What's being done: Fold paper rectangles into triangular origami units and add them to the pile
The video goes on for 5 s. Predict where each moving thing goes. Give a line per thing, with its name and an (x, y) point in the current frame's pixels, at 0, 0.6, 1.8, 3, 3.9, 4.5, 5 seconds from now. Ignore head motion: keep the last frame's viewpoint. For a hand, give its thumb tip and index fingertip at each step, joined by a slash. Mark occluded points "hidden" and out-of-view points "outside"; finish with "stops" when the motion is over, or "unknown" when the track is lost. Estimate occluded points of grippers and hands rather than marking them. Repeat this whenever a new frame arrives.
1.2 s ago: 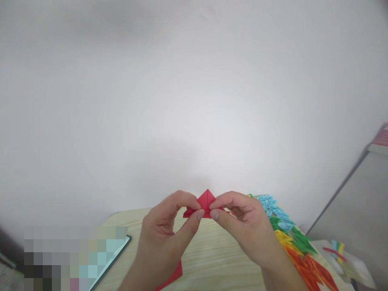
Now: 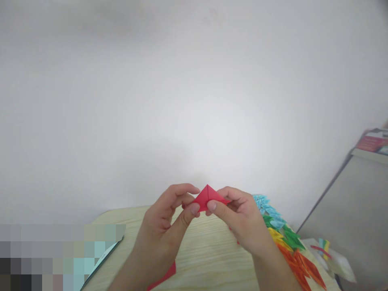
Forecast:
left hand: (196, 206)/(195, 193) (202, 209)/(200, 224) (208, 210)/(204, 221) (200, 213)/(194, 203) (200, 207)/(192, 209) (202, 206)/(193, 213) (204, 207)/(193, 215)
right hand: (208, 203)/(208, 203) (209, 206)/(208, 213) (218, 194)/(218, 200) (215, 210)/(218, 201) (214, 205)/(220, 206) (211, 207)/(214, 205) (210, 206)/(212, 206)

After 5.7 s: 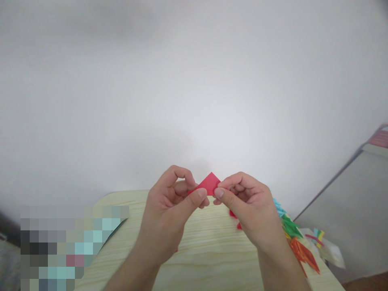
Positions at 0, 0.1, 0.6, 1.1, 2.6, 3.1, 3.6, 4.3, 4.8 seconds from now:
red folded origami paper: (210, 185) (210, 185) (212, 187) (208, 186) (213, 187) (218, 187) (215, 186) (209, 202) (210, 189)
left hand: (208, 189)/(194, 186) (207, 188)/(195, 185) (203, 189)/(204, 178) (205, 190)/(202, 208) (208, 193)/(208, 202) (208, 195)/(209, 202) (205, 193)/(203, 203) (206, 192)/(203, 205) (201, 185)/(198, 197)
right hand: (216, 189)/(219, 191) (216, 189)/(220, 190) (219, 189)/(224, 178) (220, 192)/(218, 198) (215, 193)/(215, 201) (216, 193)/(215, 200) (218, 188)/(215, 194) (211, 196)/(213, 204) (217, 191)/(214, 186)

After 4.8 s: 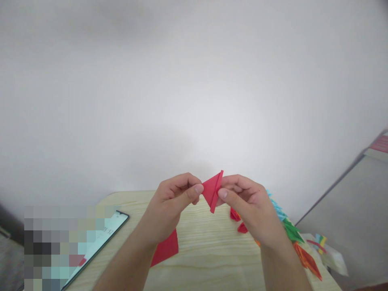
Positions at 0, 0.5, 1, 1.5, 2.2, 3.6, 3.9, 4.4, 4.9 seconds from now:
red folded origami paper: (213, 190) (213, 191) (213, 192) (214, 194) (215, 192) (225, 210) (223, 209) (210, 197) (208, 199)
left hand: (204, 185)/(201, 198) (208, 189)/(209, 190) (208, 187)/(208, 189) (208, 188)/(210, 193) (210, 189)/(211, 192) (216, 210)/(220, 201) (215, 209)/(220, 203) (205, 185)/(204, 185) (205, 187)/(203, 189)
right hand: (220, 192)/(216, 187) (217, 192)/(214, 196) (218, 194)/(212, 198) (219, 195)/(214, 201) (220, 192)/(213, 190) (210, 212)/(215, 203) (209, 212)/(212, 197) (212, 196)/(207, 207) (211, 192)/(209, 202)

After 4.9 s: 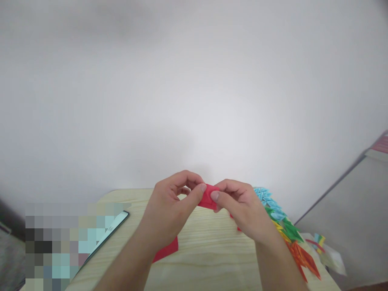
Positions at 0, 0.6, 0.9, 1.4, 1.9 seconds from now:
red folded origami paper: (209, 197) (214, 187) stops
left hand: (206, 186)/(204, 188) (208, 189)/(207, 172) (210, 195)/(217, 193) (211, 195)/(218, 194) (211, 191)/(212, 188)
right hand: (212, 191)/(210, 200) (218, 185)/(216, 191) (218, 187)/(216, 190) (218, 189)/(219, 179) (225, 184)/(221, 187)

